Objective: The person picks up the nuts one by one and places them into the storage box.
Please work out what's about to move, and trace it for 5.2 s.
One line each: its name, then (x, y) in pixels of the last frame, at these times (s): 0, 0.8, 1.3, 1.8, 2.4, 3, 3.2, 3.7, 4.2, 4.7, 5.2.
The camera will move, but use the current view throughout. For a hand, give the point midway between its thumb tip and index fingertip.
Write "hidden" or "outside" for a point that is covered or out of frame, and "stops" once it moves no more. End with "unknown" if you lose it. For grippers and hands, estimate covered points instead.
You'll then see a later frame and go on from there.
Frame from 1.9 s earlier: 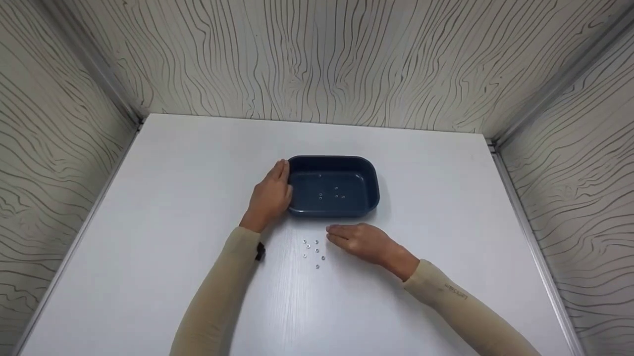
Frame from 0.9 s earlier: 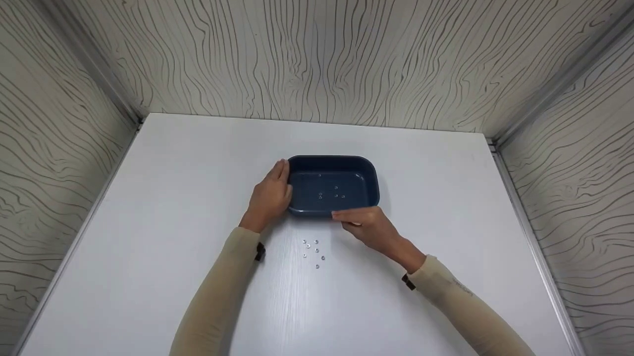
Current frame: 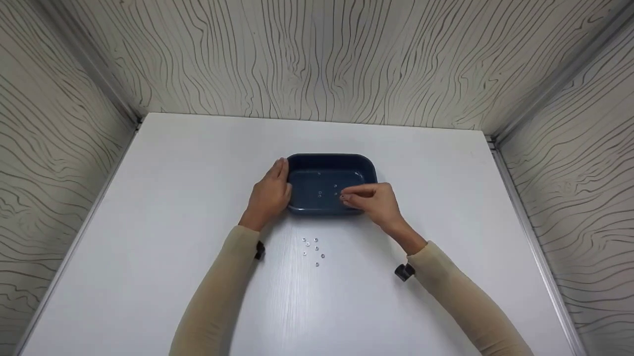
small silver nut: (342, 197) (339, 181) (336, 171) (329, 183) stops
right hand: (352, 204) (349, 187) (346, 178) (346, 177) (339, 198) (330, 224) (329, 235) (330, 268) (332, 274) (337, 271) (337, 271)

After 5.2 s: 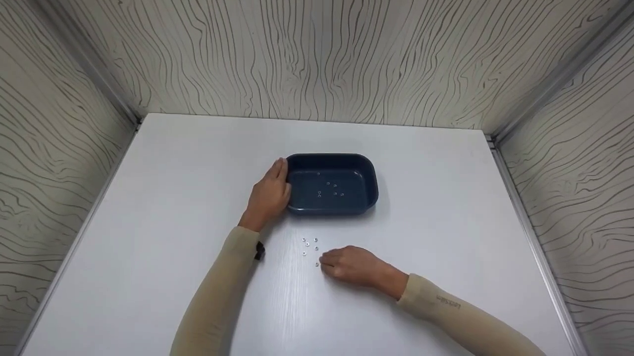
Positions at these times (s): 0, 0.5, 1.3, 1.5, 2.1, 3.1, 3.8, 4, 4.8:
small silver nut: hidden hidden hidden hidden hidden (344, 204) (354, 183) (354, 181) (352, 174)
right hand: (336, 271) (336, 270) (336, 264) (338, 263) (335, 255) (354, 216) (362, 191) (362, 189) (361, 180)

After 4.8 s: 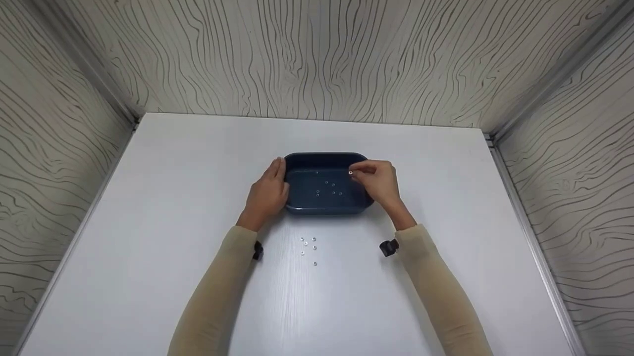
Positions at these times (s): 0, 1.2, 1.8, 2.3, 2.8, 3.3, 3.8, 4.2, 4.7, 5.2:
small silver nut: (351, 173) (333, 182) stops
left hand: (292, 178) (292, 178) (282, 192) (284, 214) (294, 241) (304, 258) (307, 266) (309, 265) (305, 267) (303, 268)

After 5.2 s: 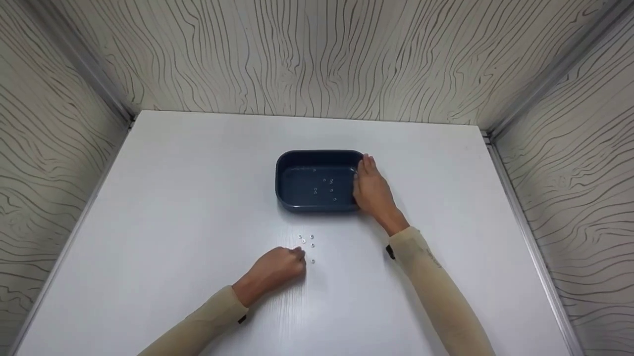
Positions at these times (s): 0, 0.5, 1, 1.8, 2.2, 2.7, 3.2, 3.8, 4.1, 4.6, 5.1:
small silver nut: hidden hidden hidden hidden hidden hidden (319, 217) (309, 202) (305, 193) (303, 186) (299, 178)
left hand: (301, 266) (301, 268) (303, 266) (315, 257) (319, 254) (323, 245) (324, 228) (317, 211) (313, 202) (311, 194) (306, 186)

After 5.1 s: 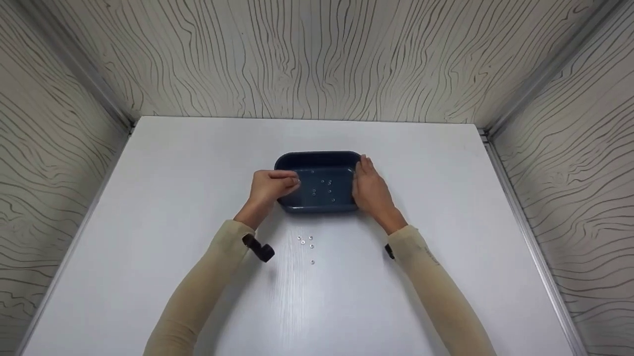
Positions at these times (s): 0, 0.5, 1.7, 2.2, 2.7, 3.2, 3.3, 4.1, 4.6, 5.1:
left hand: (305, 187) (301, 180) (296, 179) (304, 191) (311, 209) (311, 227) (311, 230) (303, 246) (300, 247) (297, 250)

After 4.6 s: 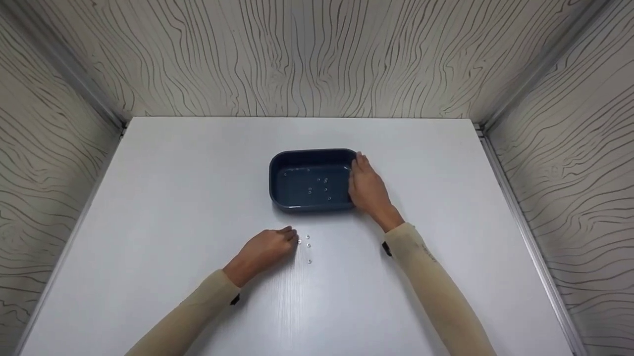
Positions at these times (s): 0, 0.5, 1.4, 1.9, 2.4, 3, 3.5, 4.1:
small silver nut: hidden hidden hidden hidden hidden hidden (310, 209) (305, 191)
left hand: (297, 246) (295, 249) (292, 248) (296, 248) (307, 247) (310, 236) (316, 222) (313, 200)

